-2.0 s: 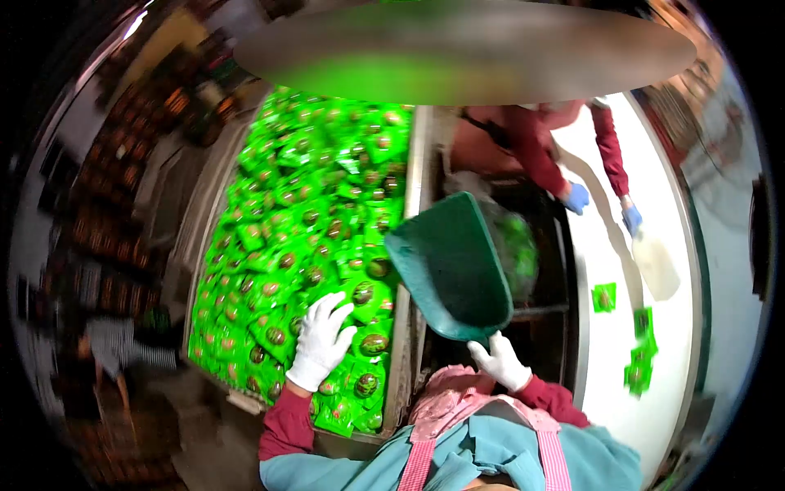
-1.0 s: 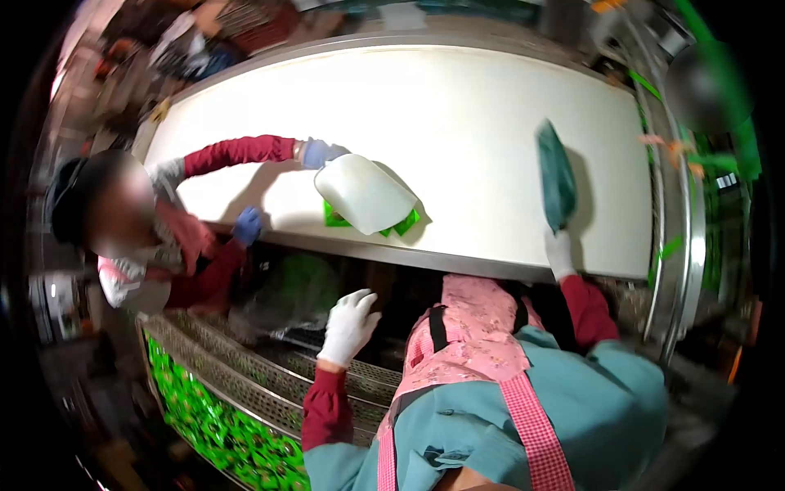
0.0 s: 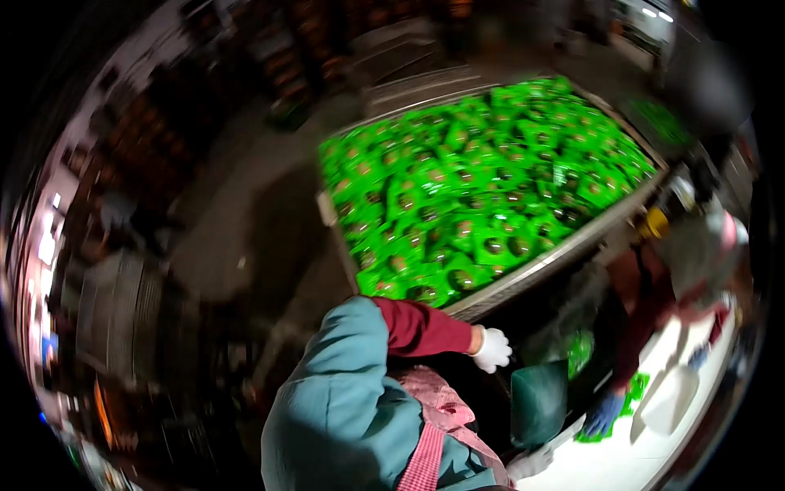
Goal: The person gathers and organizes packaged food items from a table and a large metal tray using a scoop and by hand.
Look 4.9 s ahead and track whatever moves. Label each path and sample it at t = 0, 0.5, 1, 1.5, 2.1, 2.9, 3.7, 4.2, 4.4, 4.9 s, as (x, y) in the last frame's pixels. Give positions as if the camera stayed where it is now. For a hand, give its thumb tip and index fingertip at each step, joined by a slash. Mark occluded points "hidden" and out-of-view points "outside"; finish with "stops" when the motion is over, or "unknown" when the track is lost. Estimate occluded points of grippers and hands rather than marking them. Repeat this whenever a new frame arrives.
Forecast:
dark green plastic scoop: (538, 403) (523, 377) (523, 375) (527, 401) (530, 399) (528, 400) (536, 403) (569, 408) (526, 490) outside
left hand: (488, 369)/(492, 361) (492, 360)/(492, 349) (489, 356)/(486, 349) (493, 359)/(496, 351) (491, 360)/(499, 349) (491, 359)/(501, 349) (511, 394)/(523, 388) (616, 427)/(626, 428) (626, 454)/(634, 459) outside
right hand: (529, 449)/(548, 439) (544, 324)/(546, 305) (545, 328)/(545, 310) (532, 447)/(544, 439) (533, 449)/(543, 444) (531, 449)/(543, 443) (537, 448)/(543, 446) (538, 447)/(544, 448) (517, 484)/(527, 483) outside

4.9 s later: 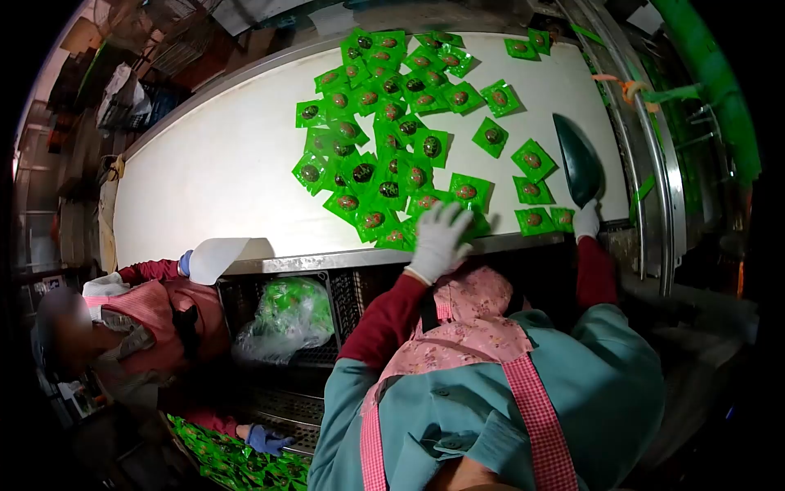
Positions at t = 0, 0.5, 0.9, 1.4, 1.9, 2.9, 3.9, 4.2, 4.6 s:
dark green plastic scoop: (578, 162) (410, 163) (303, 180) (386, 139) (568, 67) (480, 48) (320, 144) (325, 210) (426, 152)
large bunch of green food packets: (392, 141) (351, 166) (277, 204) (271, 198) (275, 182) (309, 185) (324, 197) (316, 213) (343, 199)
left hand: (467, 247)/(467, 213) (408, 237)/(397, 218) (312, 233)/(295, 221) (334, 229)/(327, 223) (322, 227)/(316, 224) (316, 228)/(310, 225) (315, 231)/(291, 226) (312, 232)/(288, 229) (291, 223)/(273, 219)
right hand: (576, 204)/(586, 201) (446, 213)/(444, 193) (341, 219)/(349, 203) (406, 182)/(412, 187) (566, 94)/(585, 90) (499, 80)/(505, 79) (363, 161)/(360, 135) (392, 203)/(366, 181) (467, 185)/(471, 171)

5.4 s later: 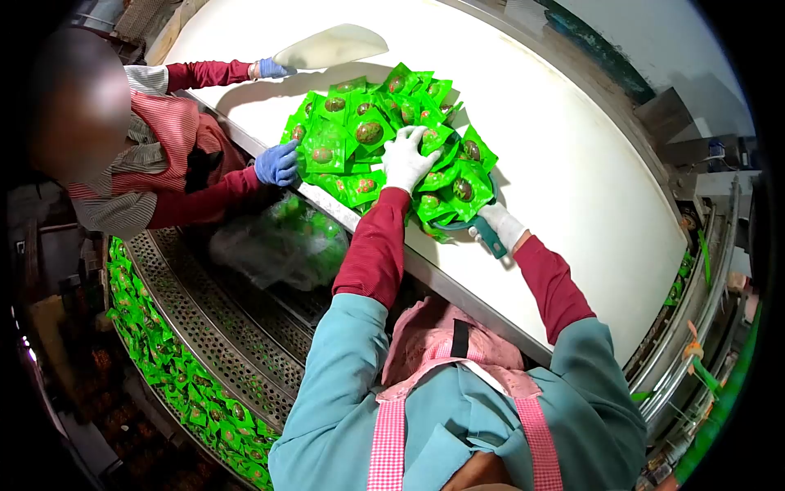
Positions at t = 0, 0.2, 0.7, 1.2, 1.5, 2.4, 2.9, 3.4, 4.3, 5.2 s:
dark green plastic scoop: (456, 204) (460, 210) (480, 222) (276, 355) (198, 404) (150, 402) (184, 399) (231, 384) (418, 179) (434, 139)
large bunch of green food packets: (439, 166) (452, 172) (479, 194) (260, 303) (186, 362) (176, 396) hidden hidden hidden hidden
small bunch of green food packets: hidden hidden hidden hidden hidden hidden (383, 234) (383, 234) (384, 195) (385, 188)
left hand: (438, 153)/(422, 130) (459, 160)/(447, 134) (474, 189)/(458, 161) (228, 322)/(206, 306) (165, 375)/(157, 370) (184, 411)/(180, 414) (186, 414)/(180, 414) (167, 400)/(158, 392) (365, 180)/(345, 167) (323, 141)/(311, 130)
right hand: (474, 206)/(467, 213) (478, 218)/(472, 224) (504, 241)/(495, 249) (297, 360)/(304, 366) (197, 401)/(207, 402) (155, 388)/(140, 385) (212, 406)/(194, 385) (272, 389)/(261, 360) (462, 213)/(470, 174) (481, 180)/(484, 141)

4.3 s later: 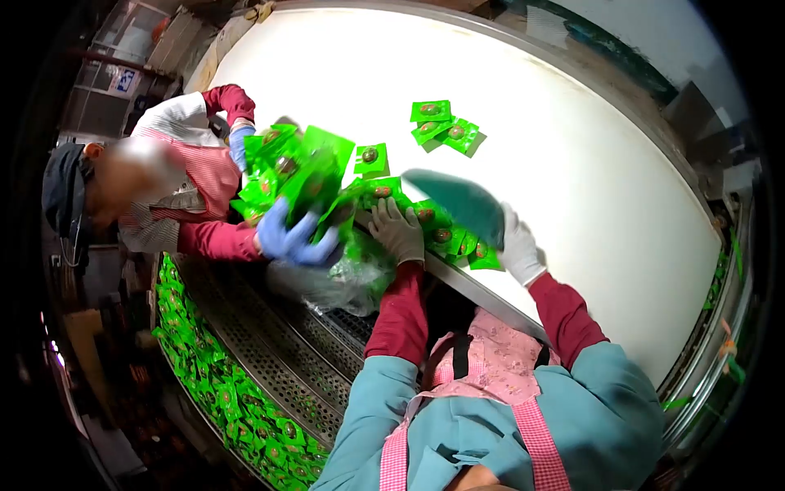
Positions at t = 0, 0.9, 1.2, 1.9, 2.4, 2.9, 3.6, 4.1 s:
dark green plastic scoop: (461, 206) (473, 167) (543, 243) (469, 242) (385, 307) (237, 420) (183, 399) (147, 395)
small bunch of green food packets: (429, 223) (430, 216) (441, 218) (453, 223) (352, 290) (244, 390) (220, 391) hidden
left hand: (410, 210)/(390, 198) (367, 173)/(355, 162) (405, 184)/(391, 170) (442, 226)/(425, 202) (346, 309)/(317, 292) (239, 401)/(229, 395) (239, 386)/(218, 382) (248, 375)/(228, 371)
right hand: (505, 237)/(510, 199) (521, 205)/(521, 165) (576, 252)/(576, 258) (486, 261)/(485, 263) (419, 325)/(420, 323) (243, 415)/(249, 414) (203, 391)/(183, 387) (175, 395)/(148, 374)

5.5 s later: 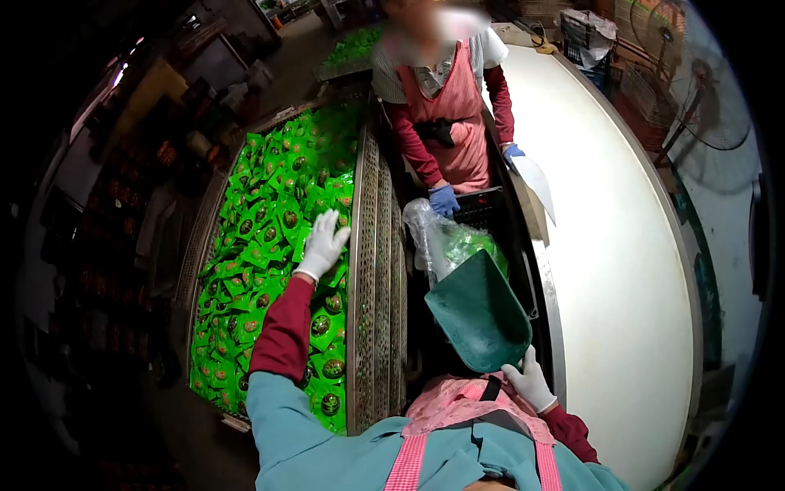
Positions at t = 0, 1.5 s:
dark green plastic scoop: (480, 312) (506, 297)
left hand: (355, 234)/(344, 216) (369, 320)/(341, 287)
right hand: (504, 366)/(520, 340) (542, 335)/(547, 315)

